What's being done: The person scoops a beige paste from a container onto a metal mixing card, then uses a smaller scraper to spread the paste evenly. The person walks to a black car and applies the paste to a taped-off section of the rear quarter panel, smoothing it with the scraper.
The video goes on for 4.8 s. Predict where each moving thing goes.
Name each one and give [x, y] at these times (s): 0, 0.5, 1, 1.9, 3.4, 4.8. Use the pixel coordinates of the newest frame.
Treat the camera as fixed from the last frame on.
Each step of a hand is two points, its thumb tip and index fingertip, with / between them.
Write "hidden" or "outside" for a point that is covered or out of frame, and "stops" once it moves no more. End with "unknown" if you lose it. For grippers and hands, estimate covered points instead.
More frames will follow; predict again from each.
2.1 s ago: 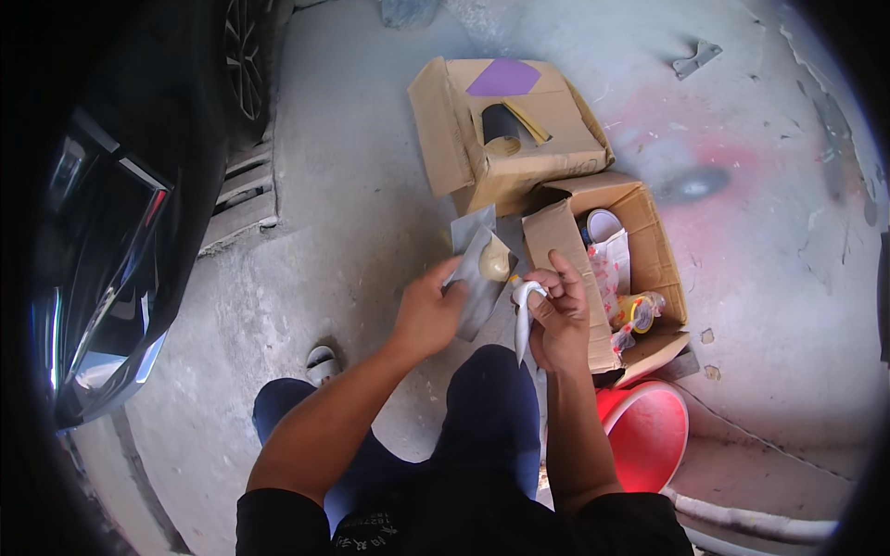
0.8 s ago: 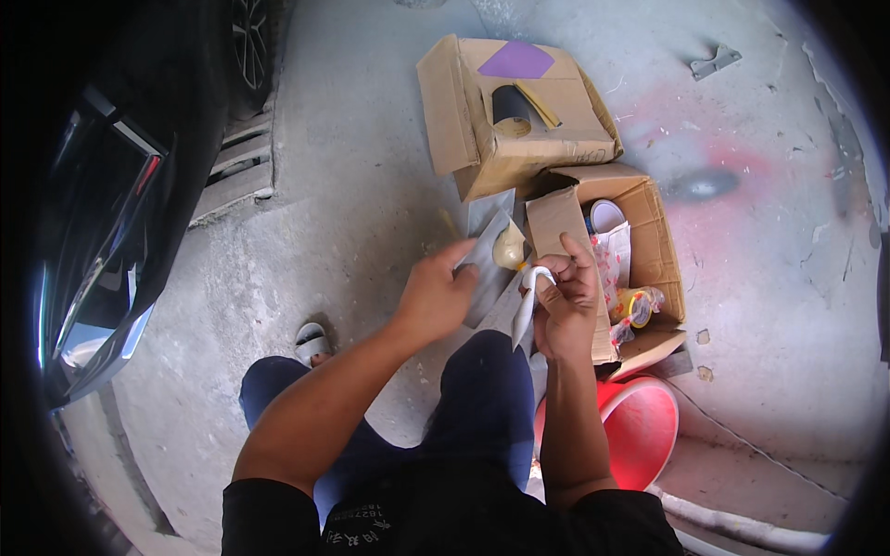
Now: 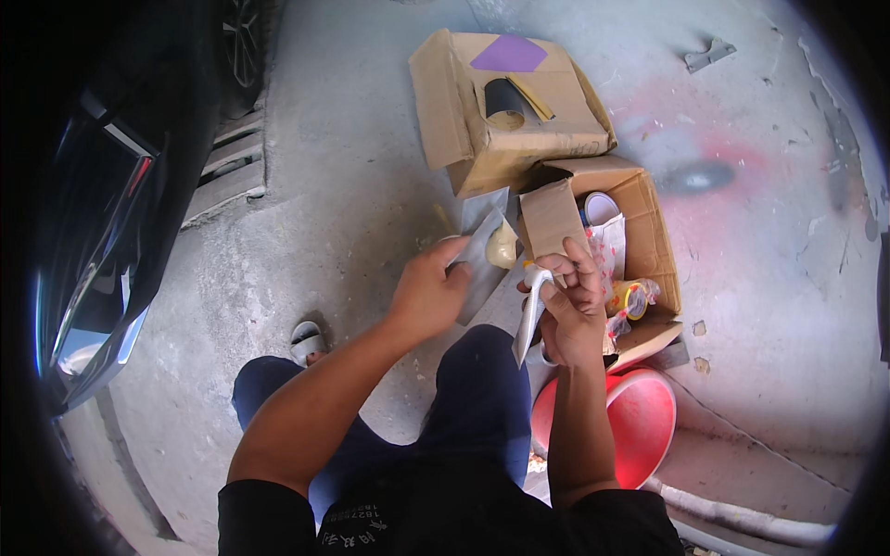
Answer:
metal mixing card: [484, 265] [443, 285] [440, 283] [445, 277] [445, 277] [410, 265]
metal scraper blade: [481, 211] [456, 273] [458, 270] [458, 256] [458, 256] [419, 239]
white hardener tube: [531, 310] [517, 301] [486, 301] [452, 308] [452, 303] [478, 281]
left hand: [463, 268]/[467, 243] [431, 281]/[435, 269] [427, 293]/[421, 277] [447, 297]/[443, 294] [447, 293]/[443, 293] [404, 281]/[402, 274]
right hand: [546, 287]/[570, 239] [530, 286]/[554, 253] [494, 289]/[515, 265] [458, 299]/[473, 276] [458, 293]/[470, 273] [484, 285]/[494, 262]

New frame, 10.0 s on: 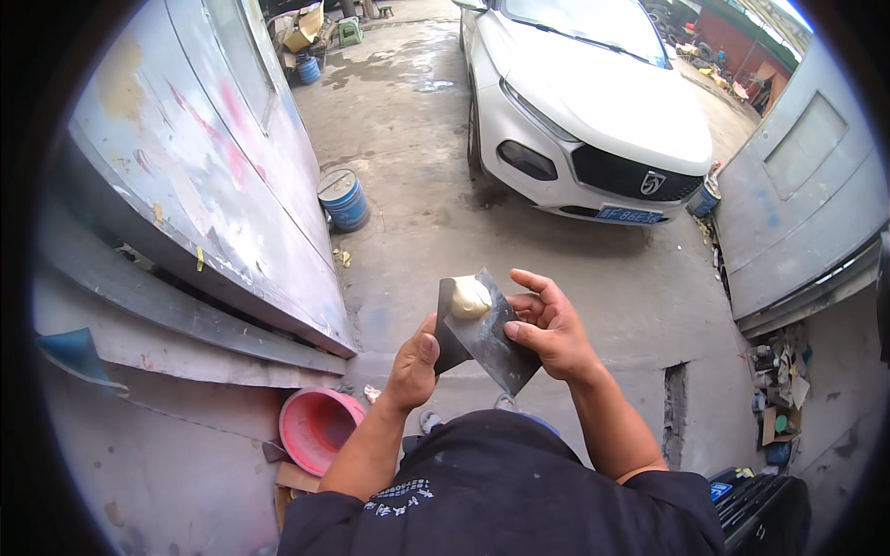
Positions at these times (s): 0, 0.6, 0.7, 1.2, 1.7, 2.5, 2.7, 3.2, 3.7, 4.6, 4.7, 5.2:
metal mixing card: [448, 334] [446, 359] [450, 358] [423, 316] [427, 352] [439, 315] [439, 332] [441, 337] [409, 305] [412, 309] [421, 312] [420, 359]
metal scraper blade: [494, 334] [483, 328] [487, 317] [468, 302] [458, 313] [487, 320] [513, 284] [487, 286] [438, 313] [464, 354] [463, 341] [453, 337]
left hand: [427, 335]/[461, 308] [407, 334]/[465, 336] [411, 336]/[468, 338] [398, 326]/[423, 300] [386, 330]/[442, 322] [438, 335]/[447, 297] [403, 319]/[445, 313] [396, 326]/[449, 315] [392, 321]/[414, 292] [381, 327]/[421, 289] [401, 335]/[431, 293] [381, 338]/[437, 336]
right hand: [511, 328]/[513, 275] [513, 350]/[478, 299] [520, 340]/[483, 291] [495, 328]/[473, 280] [497, 335]/[452, 311] [497, 314]/[491, 259] [540, 308]/[546, 237] [515, 310]/[488, 266] [464, 336]/[440, 290] [477, 354]/[474, 305] [471, 338]/[471, 290] [495, 360]/[455, 320]

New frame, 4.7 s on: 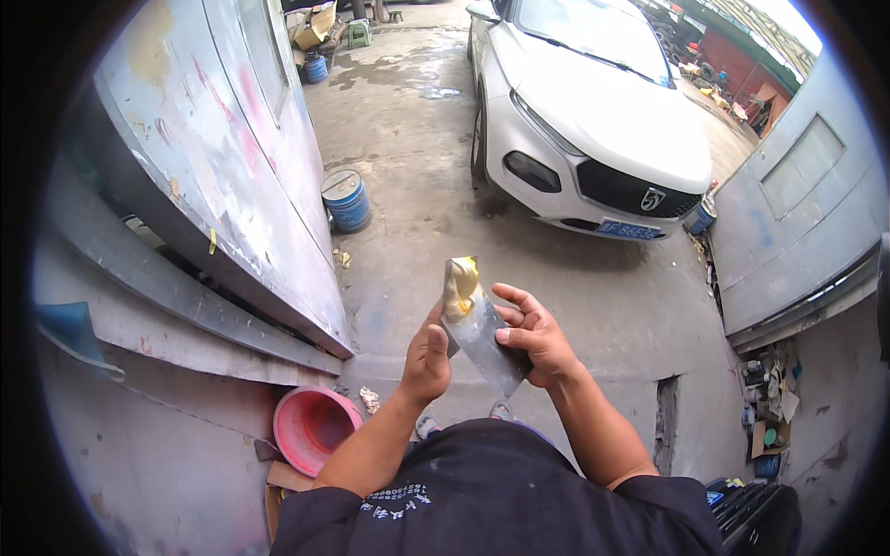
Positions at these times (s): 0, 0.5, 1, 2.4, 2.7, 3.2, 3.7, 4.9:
metal mixing card: [452, 306] [446, 353] [442, 313] [684, 311] [697, 330] [744, 310] [765, 325] [796, 368]
metal scraper blade: [487, 338] [488, 329] [467, 309] [692, 335] [752, 339] [762, 320] [791, 334] [823, 381]
left hand: [433, 327]/[460, 289] [409, 331]/[464, 331] [418, 310]/[450, 293] [682, 313]/[684, 301] [696, 303]/[703, 327] [742, 296]/[745, 309] [768, 307]/[768, 328] [801, 353]/[796, 370]
right hand: [497, 334]/[495, 289] [524, 354]/[494, 312] [493, 339]/[471, 298] [704, 336]/[704, 307] [747, 360]/[770, 331] [759, 335]/[770, 317] [786, 352]/[799, 330] [820, 392]/[831, 384]

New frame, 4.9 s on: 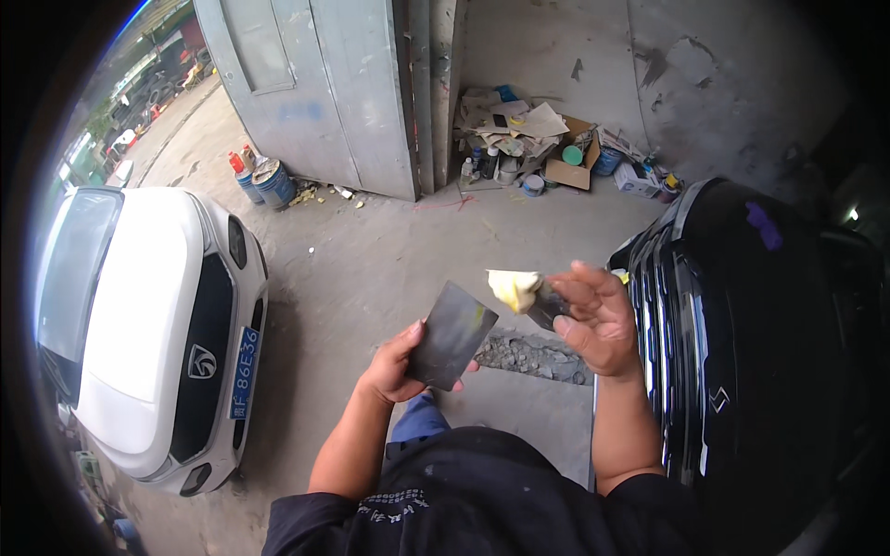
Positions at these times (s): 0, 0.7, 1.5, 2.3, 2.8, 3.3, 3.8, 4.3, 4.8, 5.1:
metal mixing card: [451, 336] [396, 186] [432, 119] [499, 84] [494, 60] [515, 65] [533, 78] [516, 77] stops
metal scraper blade: [535, 299] [424, 174] [489, 119] [520, 64] [524, 77] [540, 93] [550, 80] [539, 67] [540, 72] [536, 63]
left hand: [416, 319]/[461, 315] [375, 186]/[399, 178] [410, 111]/[439, 115] [484, 74]/[509, 83] [485, 56]/[500, 61] [505, 61]/[522, 65] [525, 71]/[537, 83] [508, 66]/[528, 79] stops
right hand: [560, 328]/[571, 262] [432, 197]/[424, 160] [495, 125]/[494, 106] [530, 77]/[523, 56] [531, 77]/[538, 70] [546, 92]/[559, 87] [557, 78]/[571, 75] [540, 77]/[542, 61] [537, 78]/[544, 68] [536, 73]/[539, 57]

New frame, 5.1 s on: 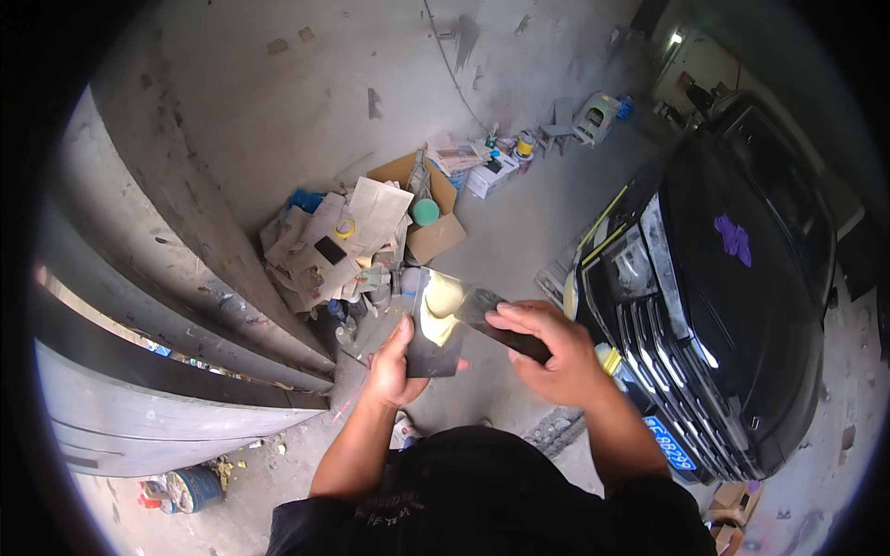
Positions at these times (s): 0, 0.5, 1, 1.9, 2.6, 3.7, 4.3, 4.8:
metal mixing card: [435, 327] [451, 330] [468, 314] [427, 300] [442, 349] [450, 337] [423, 292] [421, 327]
metal scraper blade: [498, 321] [556, 296] [513, 320] [467, 320] [501, 303] [499, 301] [473, 313] [517, 314]
left hand: [402, 317]/[442, 302] [403, 321]/[462, 303] [451, 333]/[462, 309] [405, 304]/[429, 280] [388, 325]/[454, 316] [401, 320]/[458, 313] [397, 300]/[419, 278] [376, 316]/[431, 301]
right hand: [520, 352]/[503, 309] [568, 325]/[574, 276] [533, 312]/[525, 260] [466, 347]/[462, 298] [520, 323]/[497, 286] [503, 317]/[486, 274] [487, 335]/[471, 293] [527, 344]/[534, 295]

